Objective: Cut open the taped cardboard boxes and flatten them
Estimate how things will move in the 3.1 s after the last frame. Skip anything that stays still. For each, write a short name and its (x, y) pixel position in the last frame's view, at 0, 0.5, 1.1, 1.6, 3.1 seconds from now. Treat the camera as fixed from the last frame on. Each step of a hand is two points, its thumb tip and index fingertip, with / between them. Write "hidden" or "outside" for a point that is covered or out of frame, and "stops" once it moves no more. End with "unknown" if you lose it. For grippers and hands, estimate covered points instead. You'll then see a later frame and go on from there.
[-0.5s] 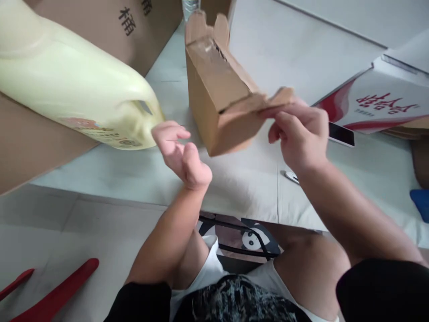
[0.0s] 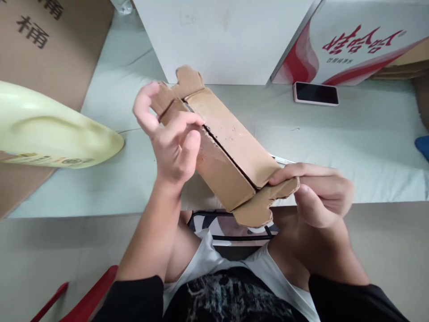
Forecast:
small taped cardboard box: (221, 152) (220, 160) (210, 186) (229, 174) (270, 125)
left hand: (197, 132)/(205, 130) (184, 154)/(168, 129) (190, 160)/(187, 133) (197, 157)/(193, 130) (195, 127)/(217, 136)
right hand: (290, 186)/(276, 204) (275, 212)/(262, 207) (242, 286)/(221, 216) (281, 223)/(286, 195) (277, 179)/(307, 132)

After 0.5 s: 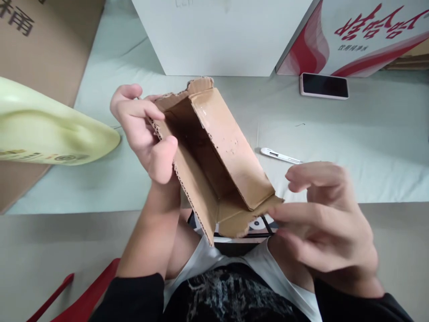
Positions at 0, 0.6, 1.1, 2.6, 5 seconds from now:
small taped cardboard box: hidden (201, 192) (223, 180) (278, 119) (250, 132)
white utility knife: (280, 157) (280, 157) hidden hidden (356, 200)
left hand: (176, 152)/(160, 123) (183, 158)/(181, 128) (192, 155)/(189, 124) (191, 121)/(217, 131) (241, 158)/(255, 136)
right hand: (278, 215)/(264, 210) (241, 292)/(220, 218) (285, 228)/(290, 197) (280, 179)/(316, 126) (323, 188)/(312, 178)

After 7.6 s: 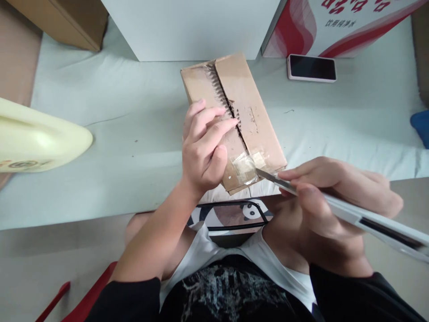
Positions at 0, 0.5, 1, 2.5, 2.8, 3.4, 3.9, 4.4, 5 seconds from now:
small taped cardboard box: (234, 119) (235, 120) (235, 119) (237, 119) (237, 119) (237, 119) (221, 111) (185, 104) (220, 105)
white utility knife: (358, 223) (371, 243) (367, 202) (401, 181) (405, 162) (351, 139) (286, 139) (276, 131) (287, 122)
left hand: (223, 148)/(240, 123) (222, 147)/(239, 123) (224, 147)/(240, 124) (220, 138)/(220, 147) (209, 149)/(196, 154) (267, 298)/(302, 303) (241, 179)/(260, 178) (149, 133)/(128, 121) (185, 143)/(156, 130)

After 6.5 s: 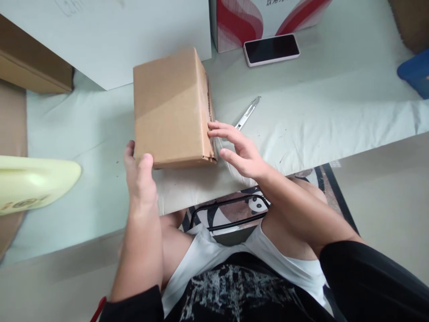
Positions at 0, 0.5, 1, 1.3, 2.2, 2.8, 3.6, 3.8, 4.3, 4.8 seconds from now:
small taped cardboard box: (173, 109) (173, 120) (162, 110) (162, 108) (165, 109) (165, 108) (167, 110) (169, 110) stops
white utility knife: (247, 115) (246, 118) (217, 138) (219, 151) (251, 140) (246, 142) (246, 145) (242, 146) (241, 149) (249, 152)
left hand: (148, 153)/(141, 141) (142, 148)/(130, 143) (112, 145)/(123, 143) (114, 146)/(124, 142) (126, 148)/(130, 152) (128, 147)/(136, 149) (128, 147)/(140, 144) (128, 147)/(142, 144) stops
right hand: (217, 154)/(204, 139) (236, 127)/(241, 123) (217, 148)/(217, 135) (225, 155)/(216, 145) (220, 125)/(215, 130) (215, 127)/(211, 132) (215, 137)/(212, 137) (213, 141)/(210, 139) (211, 144)/(205, 145) (217, 147)/(212, 147)

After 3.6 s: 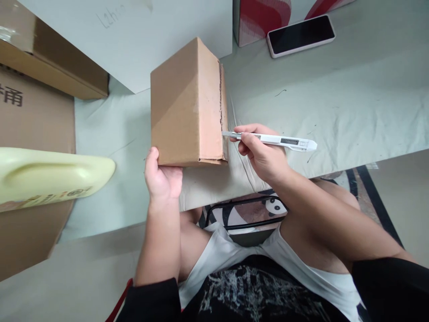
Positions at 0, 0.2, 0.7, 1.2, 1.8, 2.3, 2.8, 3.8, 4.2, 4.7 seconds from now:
small taped cardboard box: (188, 107) (191, 107) (192, 107) (193, 106) (194, 109) stops
white utility knife: (273, 140) (270, 142) (269, 145) (279, 149) (266, 151) (275, 148) (264, 154) (273, 161) (276, 157) (270, 157)
right hand: (238, 133)/(234, 133) (235, 137)/(232, 136) (233, 141)/(227, 141) (240, 144)/(234, 144) (227, 148)/(221, 148) (239, 146)/(233, 147) (225, 155)/(222, 155) (235, 158)/(232, 155) (240, 156)/(239, 153) (232, 156)/(234, 156)

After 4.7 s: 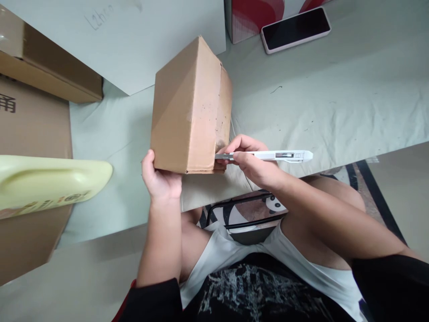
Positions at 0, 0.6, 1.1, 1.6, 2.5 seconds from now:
small taped cardboard box: (191, 111) (186, 104) (191, 109) (198, 113) (199, 102)
white utility knife: (266, 157) (277, 146) (282, 107) (256, 110) (256, 110)
left hand: (149, 147)/(164, 144) (150, 145)/(165, 144) (149, 147)/(159, 145) (163, 160)/(148, 140) (180, 157)/(141, 143)
right hand: (228, 156)/(231, 156) (240, 157)/(244, 168) (262, 131)/(264, 122) (252, 132)/(249, 123) (228, 150)/(234, 125)

